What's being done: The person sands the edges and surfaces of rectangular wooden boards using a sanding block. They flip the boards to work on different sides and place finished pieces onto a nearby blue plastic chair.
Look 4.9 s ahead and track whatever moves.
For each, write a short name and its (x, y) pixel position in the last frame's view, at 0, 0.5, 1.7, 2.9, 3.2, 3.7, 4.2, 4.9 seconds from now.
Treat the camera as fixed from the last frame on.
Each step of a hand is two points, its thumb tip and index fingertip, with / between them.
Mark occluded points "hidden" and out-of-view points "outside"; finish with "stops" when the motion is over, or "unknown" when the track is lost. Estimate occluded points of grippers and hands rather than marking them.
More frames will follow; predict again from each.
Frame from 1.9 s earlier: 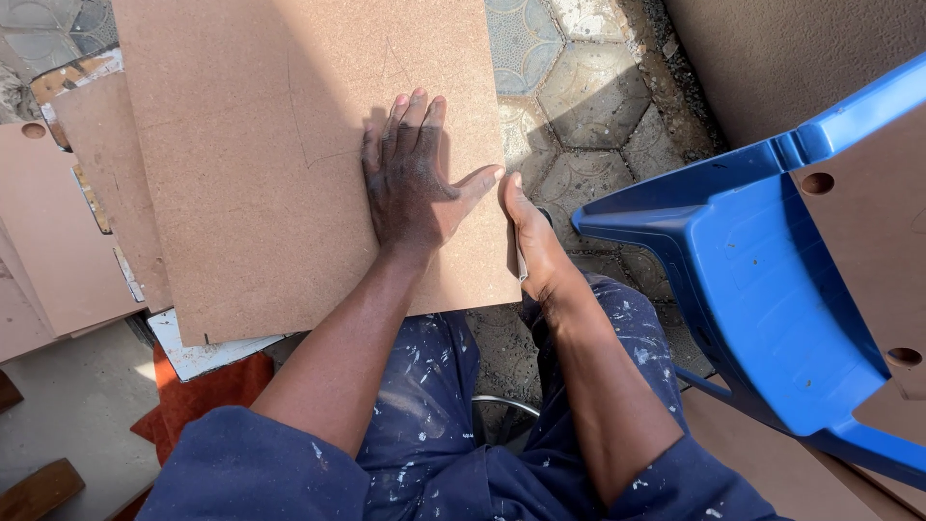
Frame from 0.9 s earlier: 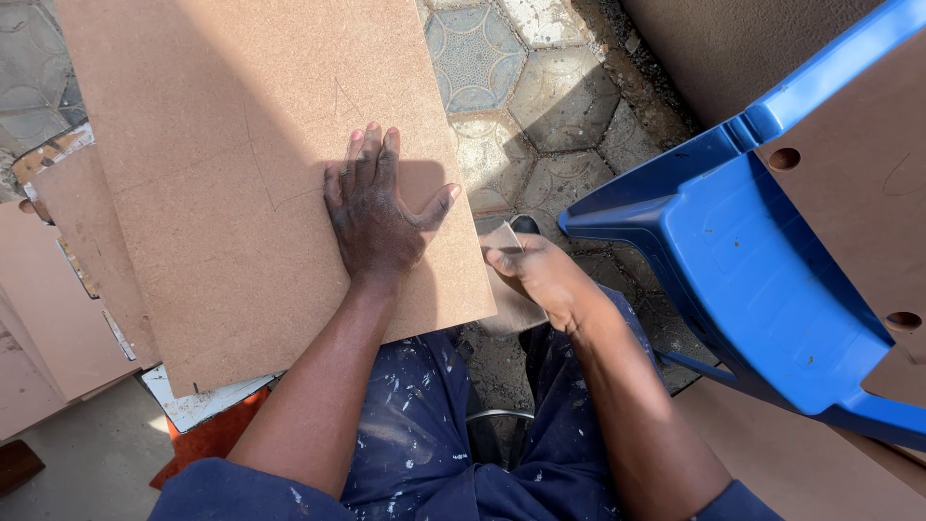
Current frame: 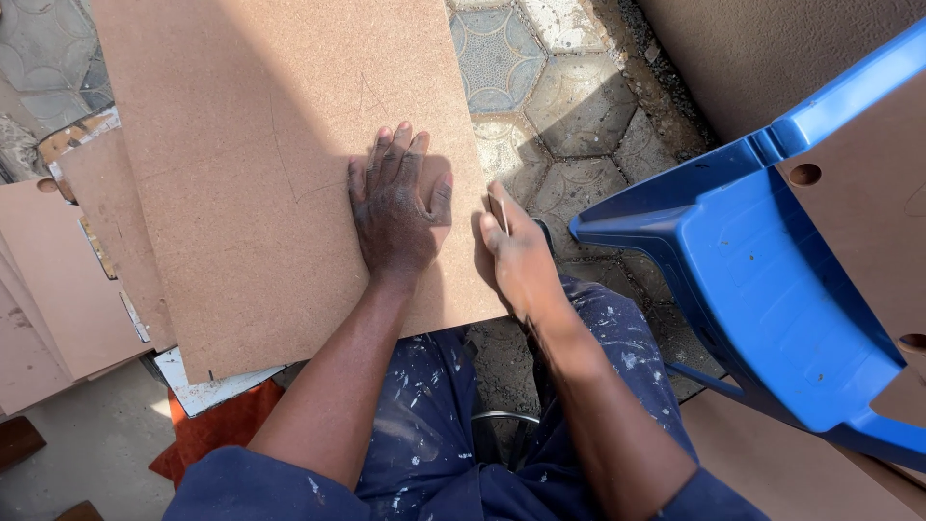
large brown fiberboard panel: (287, 145) (293, 143) (303, 176) (303, 178) (310, 170) (311, 171) (306, 168) (314, 167)
sanding block wrapped in sandpaper: (499, 224) (508, 227) (491, 229) (507, 254) (494, 151) (519, 244) (498, 187) (509, 219)
left hand: (453, 171)/(425, 135) (448, 164)/(426, 133) (459, 132)/(420, 86) (464, 133)/(425, 97) (460, 129)/(425, 93) (459, 135)/(426, 96) (469, 141)/(431, 96) (474, 138)/(421, 85)
right hand: (479, 221)/(488, 186) (505, 191)/(493, 169) (483, 222)/(490, 183) (505, 246)/(491, 219) (502, 98)/(482, 111) (495, 212)/(481, 218) (483, 163)/(462, 143) (505, 208)/(500, 195)

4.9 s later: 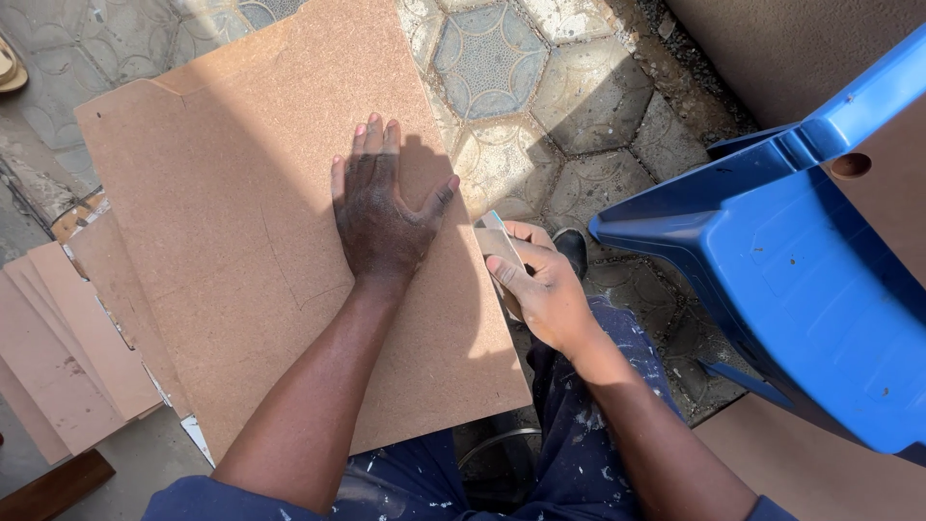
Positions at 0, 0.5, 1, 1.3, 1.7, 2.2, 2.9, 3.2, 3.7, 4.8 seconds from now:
large brown fiberboard panel: (294, 227) (294, 228) (294, 242) (288, 239) (281, 235) (280, 233) (290, 221) (291, 222) (291, 227) (311, 282)
sanding block wrapped in sandpaper: (501, 260) (502, 255) (482, 230) (486, 237) (438, 173) (458, 178) (494, 235) (478, 236) (505, 325) (473, 222)
left hand: (458, 174)/(396, 125) (453, 179)/(405, 132) (408, 170)/(403, 134) (404, 174)/(401, 128) (409, 176)/(397, 125) (419, 174)/(399, 125) (437, 175)/(405, 127) (428, 181)/(419, 133) (431, 163)/(398, 132) (442, 231)/(415, 191)
right hand: (495, 251)/(490, 234) (454, 182)/(449, 190) (448, 243)/(468, 202) (466, 244)/(477, 211) (416, 175)/(456, 120) (416, 163)/(445, 140) (475, 230)/(453, 223) (449, 229)/(451, 210) (473, 327)/(481, 287) (434, 195)/(438, 172)

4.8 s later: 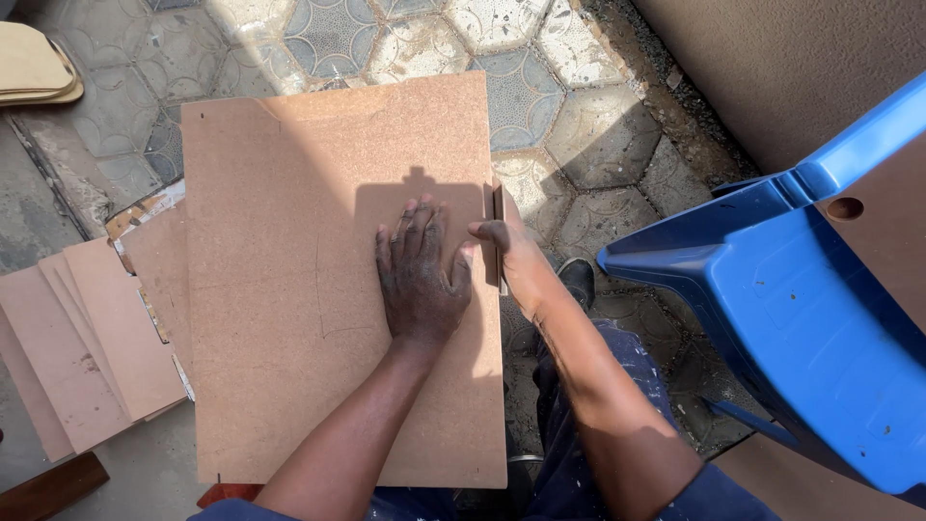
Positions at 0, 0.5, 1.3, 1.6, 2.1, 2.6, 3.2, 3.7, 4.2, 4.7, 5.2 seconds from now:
large brown fiberboard panel: (344, 284) (338, 279) (337, 282) (338, 277) (337, 279) (332, 276) (334, 274) (327, 277) (336, 273) stops
sanding block wrapped in sandpaper: (496, 239) (497, 262) (509, 276) (514, 270) (512, 297) (505, 278) (510, 309) (501, 303) (514, 316) (506, 256) (504, 261)
left hand: (468, 244)/(445, 208) (478, 242)/(407, 194) (482, 240)/(407, 193) (486, 231)/(405, 190) (485, 227)/(406, 189) (481, 228)/(423, 188) (481, 230)/(426, 189) (478, 225)/(422, 184) stops
right hand: (464, 210)/(466, 192) (487, 244)/(493, 226) (505, 238)/(478, 237) (520, 248)/(498, 245) (493, 291)/(497, 329) (493, 274)/(493, 295) (488, 290)/(496, 334) (487, 300)/(488, 291) (503, 320)/(504, 309) (490, 251)/(483, 245) (490, 254)/(483, 244)

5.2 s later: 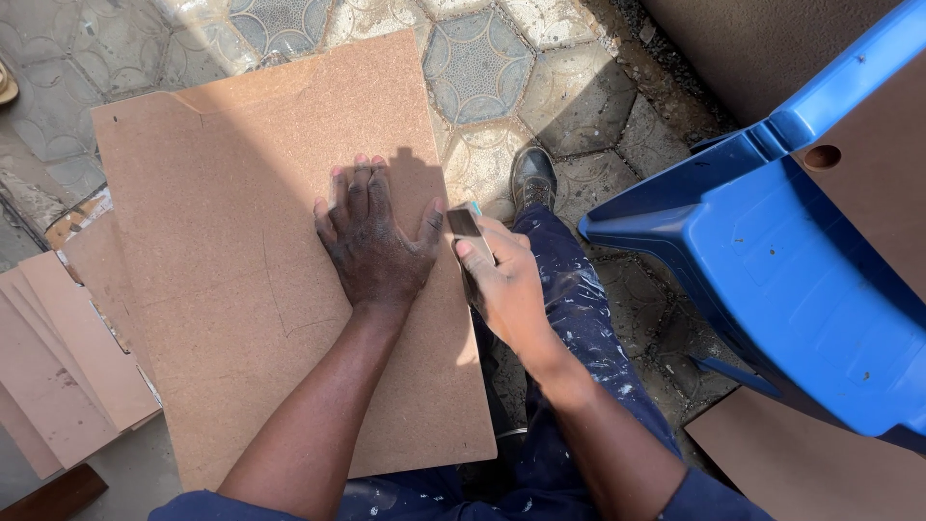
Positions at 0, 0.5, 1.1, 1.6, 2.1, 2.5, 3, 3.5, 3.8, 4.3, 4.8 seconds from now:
sanding block wrapped in sandpaper: (469, 243) (503, 253) (483, 311) (492, 312) (497, 336) (487, 318) (488, 310) (481, 295) (489, 318) (477, 297) (458, 189)
left hand: (442, 202)/(381, 166) (458, 236)/(404, 163) (453, 226)/(404, 165) (444, 210)/(405, 162) (438, 211)/(403, 163) stops
right hand: (452, 237)/(445, 227) (487, 267)/(490, 225) (467, 316)/(457, 288) (481, 296)/(474, 293) (494, 341)/(470, 369) (458, 333)/(466, 294) (468, 322)/(471, 289) (465, 307)/(462, 274) (496, 316)/(484, 298) (458, 309)/(465, 272) (455, 176)/(446, 176)

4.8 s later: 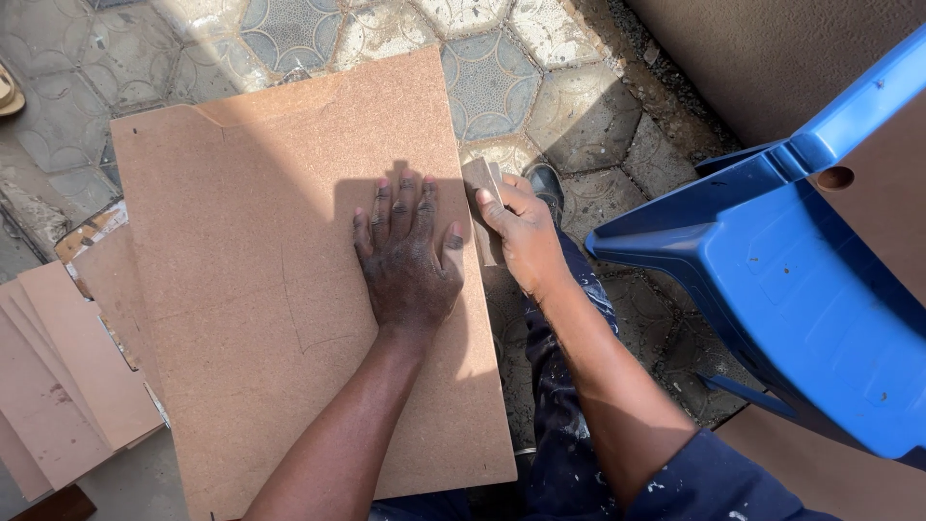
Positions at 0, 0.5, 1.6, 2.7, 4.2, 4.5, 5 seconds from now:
sanding block wrapped in sandpaper: (483, 205) (478, 193) (474, 194) (470, 196) (476, 306) (474, 248) (508, 326)
left hand: (457, 223)/(432, 181) (467, 230)/(435, 179) (450, 223)/(433, 176) (441, 221)/(429, 182) (420, 214)/(414, 176) (437, 216)/(424, 184) (456, 214)/(427, 182)
right hand: (481, 193)/(470, 192) (445, 193)/(453, 176) (456, 198)/(458, 191) (449, 207)/(448, 189) (419, 298)/(465, 239) (452, 239)/(440, 238) (475, 315)/(466, 301)

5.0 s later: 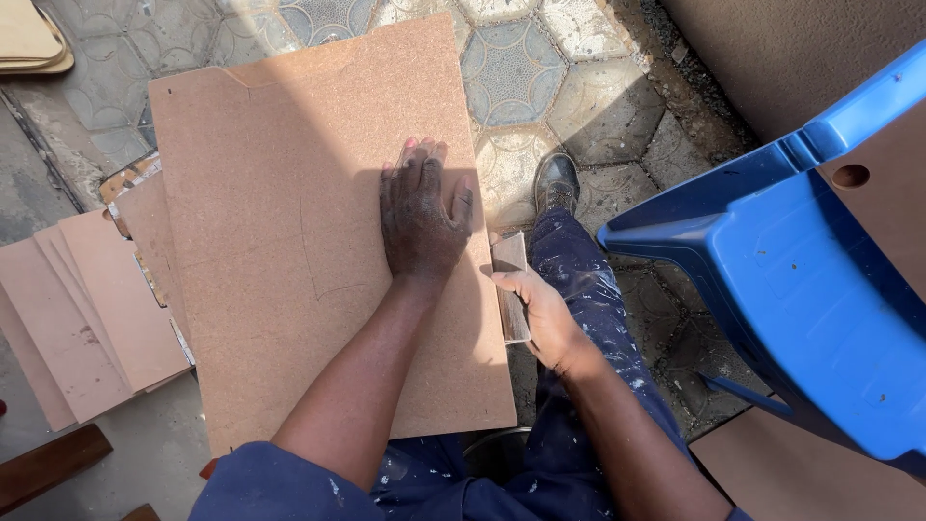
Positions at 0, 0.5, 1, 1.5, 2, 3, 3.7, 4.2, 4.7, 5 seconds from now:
large brown fiberboard panel: (327, 240) (340, 236) (336, 234) (330, 235) (329, 236) (335, 307) (330, 298) (323, 294) stops
sanding block wrapped in sandpaper: (511, 289) (539, 293) (520, 319) (519, 332) (506, 289) (497, 250) (502, 263) (496, 210) (497, 161) (498, 185)
left hand: (469, 177)/(443, 145) (502, 299)/(475, 238) (484, 214)/(454, 168) (483, 222)/(443, 167) (487, 182)/(433, 137) (465, 180)/(442, 161) (475, 103)/(454, 99) (460, 101)/(456, 98) (473, 102)/(460, 96) (474, 97)/(460, 93)
right hand: (480, 275)/(473, 265) (520, 281)/(504, 257) (512, 334)/(498, 300) (508, 345)/(504, 325) (486, 279)/(495, 258) (477, 250)/(490, 222) (488, 266)/(483, 255) (475, 208)/(476, 212) (472, 153)/(477, 166) (476, 185)/(481, 193)

